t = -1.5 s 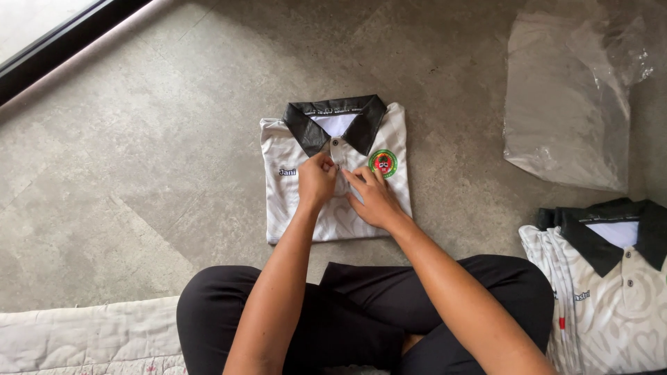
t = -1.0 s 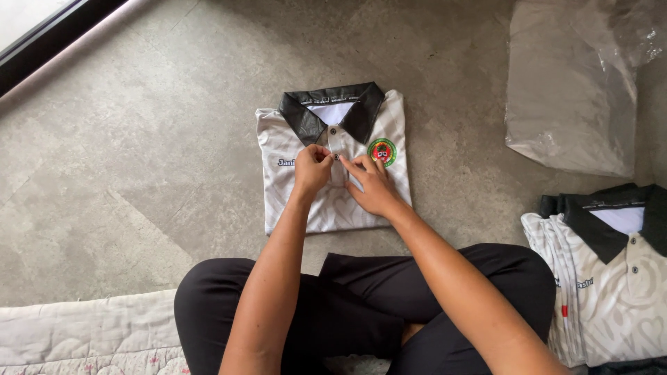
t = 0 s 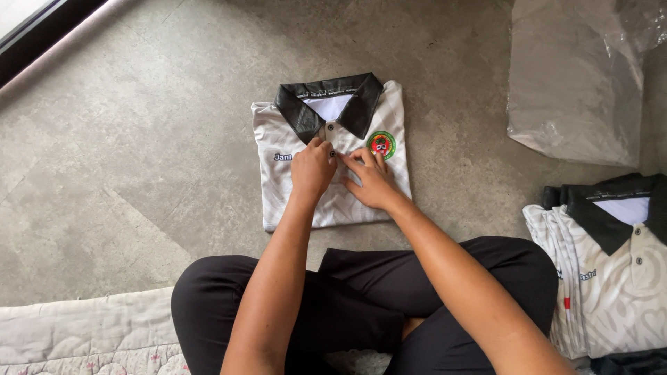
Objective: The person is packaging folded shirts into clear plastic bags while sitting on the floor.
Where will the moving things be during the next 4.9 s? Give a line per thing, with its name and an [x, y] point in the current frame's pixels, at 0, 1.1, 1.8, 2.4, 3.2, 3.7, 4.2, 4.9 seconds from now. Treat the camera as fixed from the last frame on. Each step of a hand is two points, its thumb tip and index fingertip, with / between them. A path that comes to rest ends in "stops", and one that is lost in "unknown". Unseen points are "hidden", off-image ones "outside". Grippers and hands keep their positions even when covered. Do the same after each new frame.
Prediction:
left hand: [332, 159]/[328, 155] [328, 162]/[328, 157] [331, 168]/[331, 160] [330, 166]/[325, 159] [323, 157]/[329, 154] [328, 159]/[332, 155] [280, 148]/[267, 149] [287, 167]/[281, 164]
right hand: [341, 181]/[338, 159] [343, 181]/[338, 160] [343, 176]/[337, 159] [343, 174]/[340, 157] [345, 179]/[341, 155] [345, 178]/[340, 159] [389, 155]/[396, 140] [410, 166]/[417, 165]

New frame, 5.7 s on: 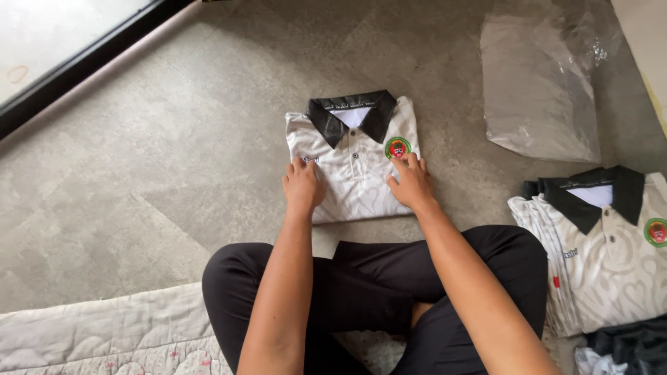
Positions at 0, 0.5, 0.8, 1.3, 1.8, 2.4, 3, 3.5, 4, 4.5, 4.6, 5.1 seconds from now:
left hand: [321, 181]/[312, 170] [347, 212]/[349, 186] [335, 224]/[334, 207] [304, 220]/[296, 206] [310, 217]/[293, 207] [299, 211]/[289, 205] [294, 220]/[287, 210] [293, 215]/[286, 213] [295, 205]/[287, 194] [308, 199]/[300, 196] [315, 199]/[305, 188] [341, 212]/[330, 180]
right hand: [390, 180]/[392, 163] [371, 191]/[373, 185] [371, 206]/[371, 196] [390, 209]/[392, 207] [424, 204]/[432, 192] [427, 200]/[430, 203] [429, 204]/[433, 207] [437, 202]/[442, 203] [435, 186]/[442, 186] [424, 183]/[431, 172] [423, 180]/[429, 167] [399, 202]/[395, 176]

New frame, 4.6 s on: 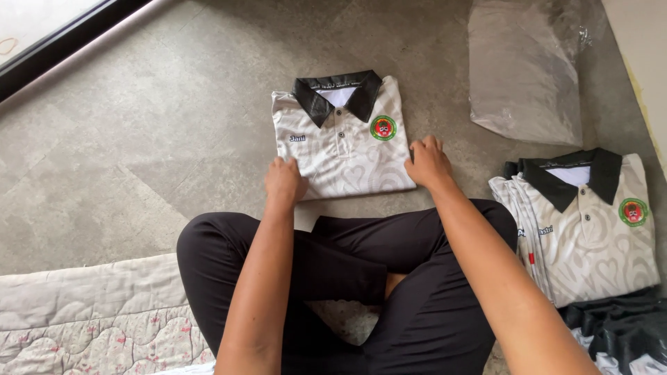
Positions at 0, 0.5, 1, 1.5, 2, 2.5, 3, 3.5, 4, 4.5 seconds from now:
stack of clear plastic bags: [523, 73] [523, 73] [523, 73] [523, 73] [523, 73] [523, 73] [523, 73] [530, 74] [538, 76] [538, 93]
left hand: [302, 179]/[292, 169] [327, 191]/[317, 160] [326, 192]/[315, 159] [326, 192]/[314, 157] [325, 192]/[315, 158] [347, 153]/[338, 142] [462, 130]/[453, 127] [465, 121]/[461, 121] [470, 125]/[468, 125] [492, 161]/[482, 142]
right hand: [408, 162]/[415, 150] [383, 181]/[380, 157] [381, 176]/[375, 159] [382, 177]/[375, 159] [383, 176]/[378, 158] [418, 142]/[417, 136] [534, 124]/[536, 123] [547, 128]/[552, 125] [564, 116]/[570, 128] [551, 118]/[566, 117]

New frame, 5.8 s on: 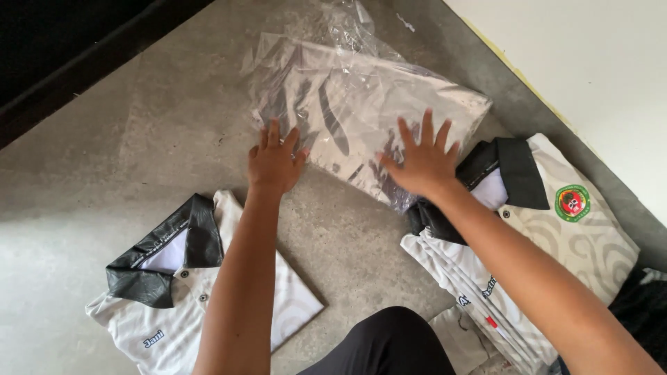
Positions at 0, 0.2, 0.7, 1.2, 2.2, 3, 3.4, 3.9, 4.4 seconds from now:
stack of clear plastic bags: [367, 115] [371, 112] [331, 106] [343, 112] [325, 106] [334, 115] stops
left hand: [306, 151]/[295, 132] [308, 151]/[295, 133] [333, 194]/[305, 177] [296, 161]/[279, 135] [315, 167]/[295, 143] [334, 201]/[339, 193] [344, 179]/[344, 177] [351, 165]/[356, 161] [325, 157]/[320, 157]
right hand: [379, 155]/[401, 121] [378, 167]/[396, 131] [385, 132]/[385, 85] [363, 148]/[386, 117] [342, 143]/[355, 113] [365, 167]/[369, 142] [359, 235]/[356, 229] [374, 182]/[368, 155] [367, 171]/[367, 165]

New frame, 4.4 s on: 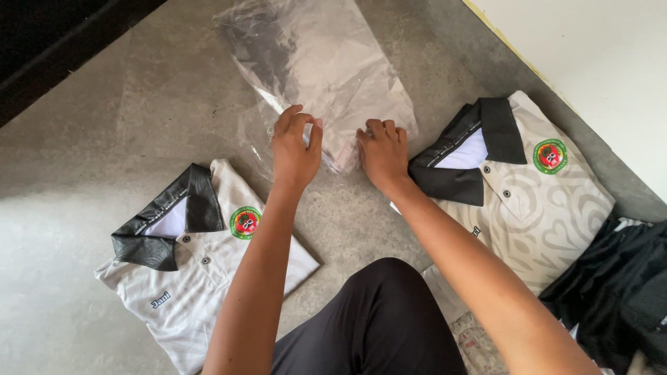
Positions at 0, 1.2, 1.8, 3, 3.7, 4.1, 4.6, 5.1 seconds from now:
single clear plastic bag: [313, 104] [324, 167] [319, 174] [328, 182] [262, 270] [239, 298] [225, 298] [233, 283]
left hand: [319, 123]/[314, 123] [336, 222]/[343, 229] [339, 237]/[345, 230] [326, 238]/[314, 226] [246, 299]/[233, 292] [168, 347]/[152, 335] [157, 337]/[135, 336] [152, 345]/[125, 344]
right hand: [360, 140]/[359, 135] [347, 163]/[370, 177] [300, 116]/[319, 79] [332, 139]/[336, 106] [290, 258]/[293, 222] [266, 320]/[260, 288] [265, 317]/[256, 291] [309, 230]/[325, 210]

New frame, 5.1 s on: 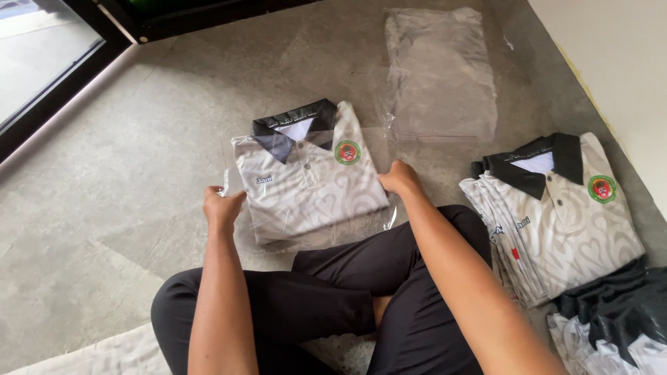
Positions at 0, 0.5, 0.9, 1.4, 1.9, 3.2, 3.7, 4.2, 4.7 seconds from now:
single clear plastic bag: [311, 187] [305, 187] [305, 177] [300, 141] [295, 160] [309, 181] [317, 185] [314, 186] [312, 189]
left hand: [242, 197]/[221, 191] [231, 201]/[231, 199] [227, 190]/[225, 193] [204, 169]/[212, 161] [144, 172]/[197, 158] [229, 206]/[214, 191] [231, 187]/[233, 199] [224, 177]/[224, 184] [216, 164]/[217, 173]
right hand: [379, 176]/[393, 172] [383, 167]/[382, 164] [377, 157]/[374, 154] [378, 137]/[370, 140] [411, 117]/[396, 135] [380, 159]/[380, 157] [380, 159]/[382, 157] [378, 162]/[381, 164] [381, 162]/[383, 171]

